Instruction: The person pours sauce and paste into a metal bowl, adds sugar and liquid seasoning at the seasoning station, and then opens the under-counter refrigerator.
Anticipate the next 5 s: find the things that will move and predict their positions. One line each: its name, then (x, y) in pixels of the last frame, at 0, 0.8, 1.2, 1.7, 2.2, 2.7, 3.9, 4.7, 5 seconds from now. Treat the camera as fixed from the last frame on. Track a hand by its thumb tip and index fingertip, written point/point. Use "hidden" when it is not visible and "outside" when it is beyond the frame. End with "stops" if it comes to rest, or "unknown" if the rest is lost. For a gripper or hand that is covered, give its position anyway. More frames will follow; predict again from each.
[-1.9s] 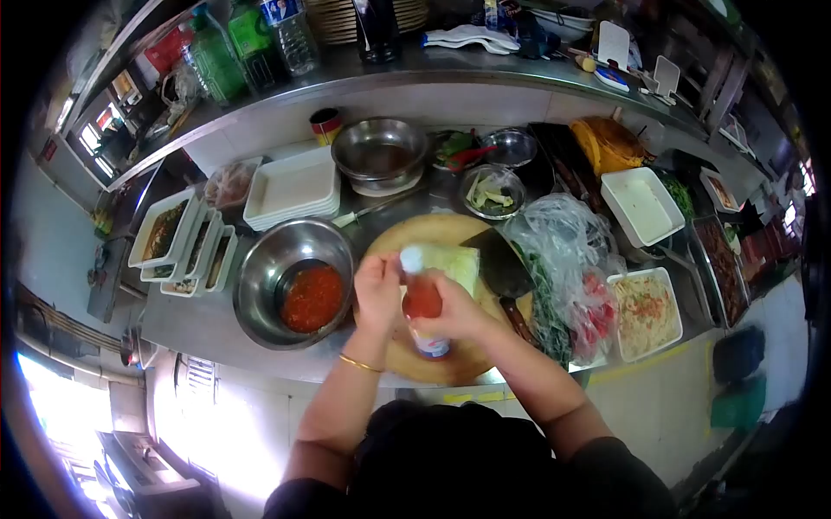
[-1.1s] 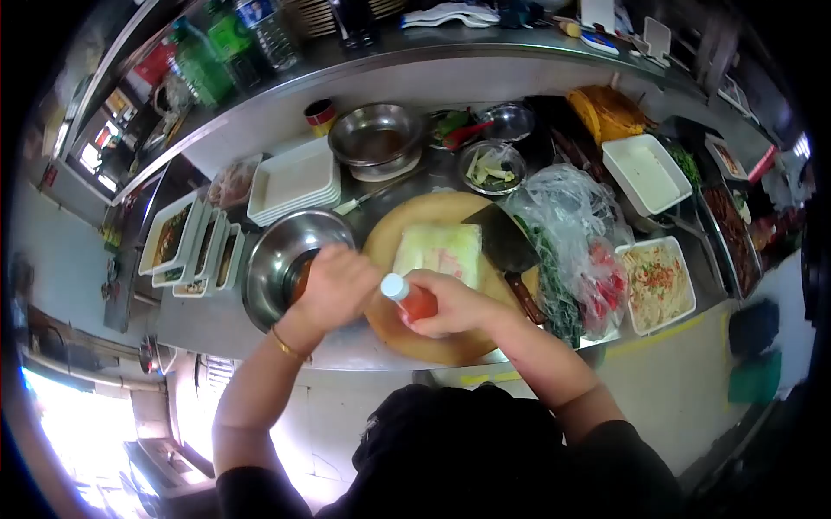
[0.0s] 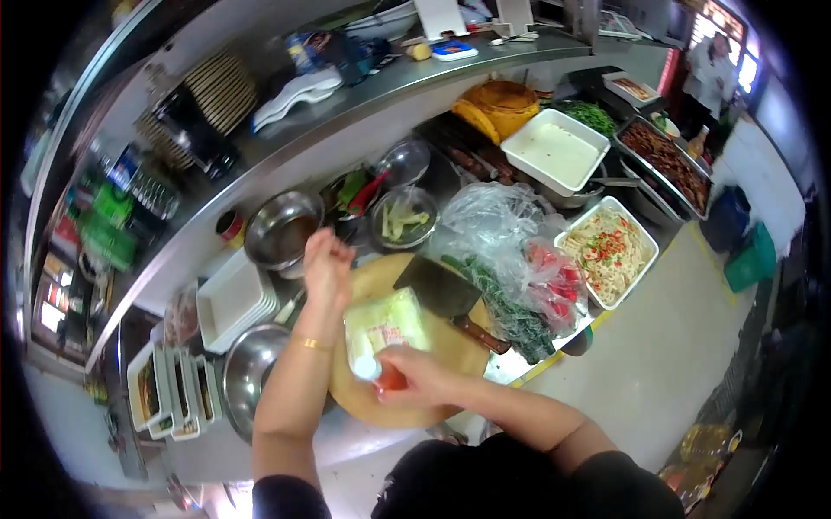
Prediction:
glass bottle of red chili sauce: (390, 376) (378, 405) (438, 441) (494, 481) outside (401, 464) (400, 463) (246, 401) (244, 395)
small white bottle cap: (367, 368) (371, 373) (469, 385) (522, 421) (442, 428) (385, 426) (451, 372) hidden hidden
left hand: (327, 236)/(327, 231) (413, 411)/(366, 380) (461, 456)/(418, 405) (491, 462)/(417, 397) outside/(514, 473) (429, 487)/(383, 436) (425, 477)/(379, 439) (238, 396)/(253, 381) (239, 388)/(258, 373)
right hand: (385, 396)/(376, 363) (343, 383)/(358, 376) (451, 399)/(456, 400) (474, 444)/(486, 438) outside (398, 441)/(401, 413) (458, 379)/(449, 367) (269, 436)/(242, 393) (250, 427)/(231, 378)

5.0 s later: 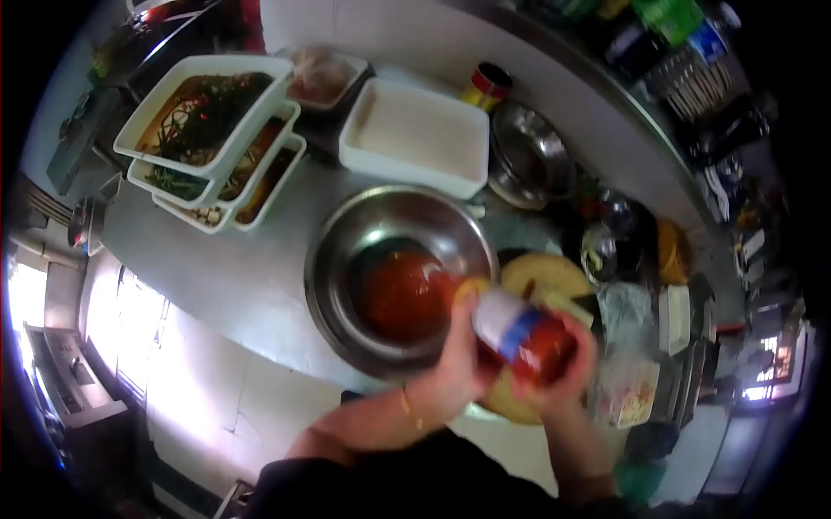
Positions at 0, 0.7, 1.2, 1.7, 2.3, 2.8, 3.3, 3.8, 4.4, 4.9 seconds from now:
glass bottle of red chili sauce: (500, 322) (511, 317) (487, 327) (508, 342) (489, 314) (504, 315) (522, 348) (464, 300) (493, 335) (476, 287)
left hand: (468, 291)/(510, 299) (443, 281)/(503, 293) (440, 276)/(477, 285) (457, 286)/(501, 295) (444, 266)/(483, 275) (447, 275)/(486, 280) (446, 268)/(502, 277) (411, 266)/(460, 268) (392, 262)/(464, 252) (420, 251)/(471, 256)
right hand: (503, 380)/(568, 319) (542, 398)/(605, 329) (503, 414)/(568, 329) (528, 424)/(602, 348) (518, 400)/(574, 329) (543, 393)/(605, 308) (556, 424)/(627, 353) (477, 353)/(537, 276) (496, 359)/(553, 276) (493, 343)/(550, 274)

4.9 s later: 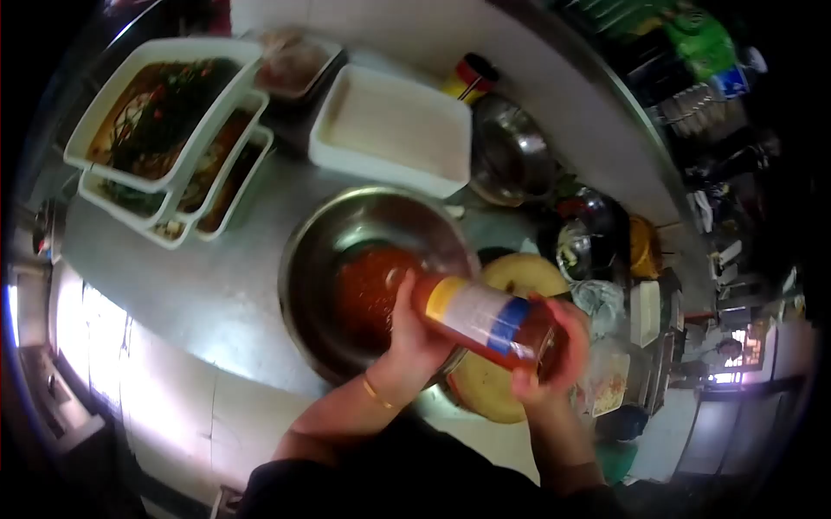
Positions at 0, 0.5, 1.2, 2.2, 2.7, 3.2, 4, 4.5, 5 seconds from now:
glass bottle of red chili sauce: (475, 314) (503, 323) (485, 311) (525, 393) (500, 384) (458, 403) (436, 397) (406, 389) (424, 403)
small white bottle cap: hidden hidden hidden hidden hidden (545, 393) (560, 376) (554, 367) (533, 377)
left hand: (409, 269)/(463, 274) (435, 276)/(481, 277) (424, 275)/(470, 276) (453, 329)/(506, 318) (442, 344)/(486, 337) (429, 354)/(471, 367) (457, 385)/(447, 339) (395, 425)/(429, 353) (407, 425)/(453, 371)
right hand: (503, 382)/(556, 305) (542, 403)/(595, 320) (536, 371)/(578, 314) (530, 498)/(611, 453) (509, 470)/(576, 411) (547, 402)/(554, 382) (560, 380)/(569, 364) (553, 374)/(562, 354) (536, 382)/(537, 370)

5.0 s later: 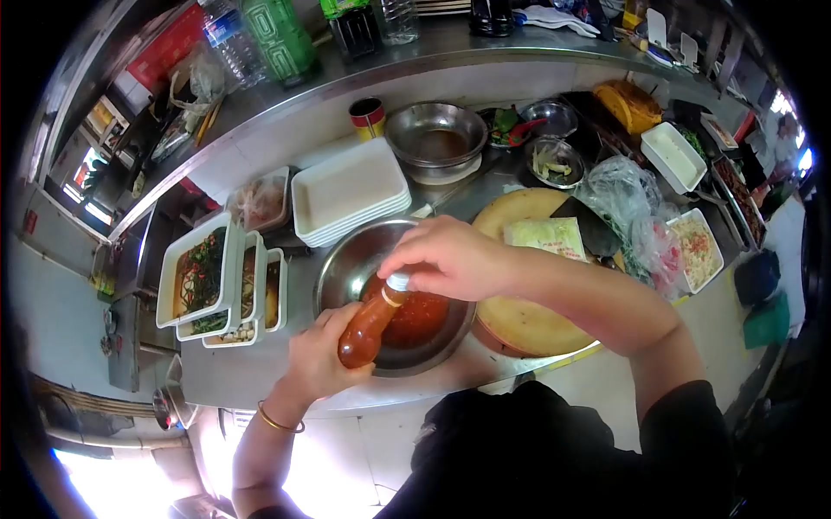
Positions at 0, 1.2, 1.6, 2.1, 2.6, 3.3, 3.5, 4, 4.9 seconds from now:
glass bottle of red chili sauce: (362, 336) (345, 340) (354, 337) (357, 341) (361, 344) (372, 344) (372, 354) (403, 325) (618, 155)
small white bottle cap: (399, 280) (367, 282) (374, 291) (383, 293) (384, 302) (390, 294) (361, 280) (326, 260) (667, 57)
left hand: (370, 360)/(361, 306) (351, 361)/(336, 316) (359, 360)/(345, 312) (363, 360)/(348, 312) (366, 362)/(352, 316) (384, 371)/(364, 317) (391, 373)/(366, 323) (396, 314)/(359, 290) outside/(543, 183)
right hand: (414, 283)/(393, 273) (381, 286)/(364, 274) (385, 299)/(382, 284) (406, 300)/(403, 268) (392, 320)/(386, 293) (399, 297)/(402, 279) (426, 294)/(432, 293) (467, 345)/(460, 332) (593, 231)/(601, 150)

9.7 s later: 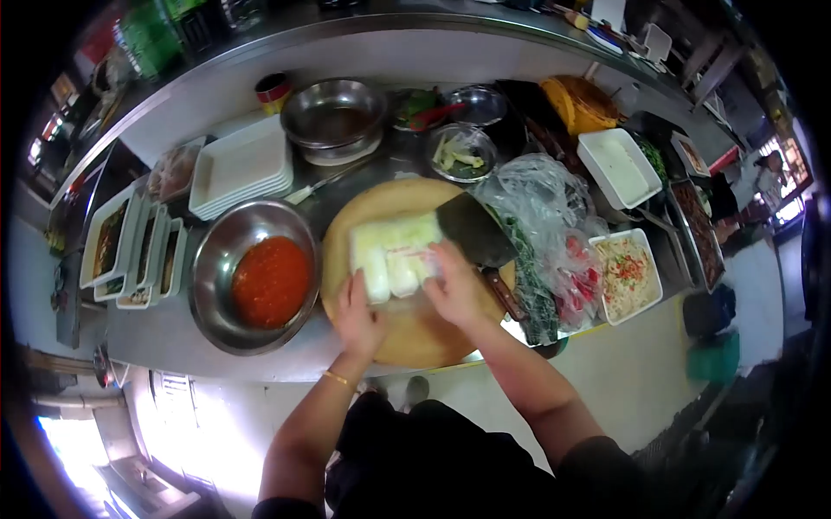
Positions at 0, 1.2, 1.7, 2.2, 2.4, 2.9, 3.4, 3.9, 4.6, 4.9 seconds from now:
plastic pack of baby cabbage: (396, 257) (391, 201) stops
steel refrigerator door: hidden hidden hidden (364, 426) (306, 408) (387, 426) (347, 394) (318, 377) (336, 360) (336, 360)
steel refrigerator door: hidden hidden hidden hidden (190, 371) (190, 371) (190, 371) (190, 371) (186, 420) (181, 423)

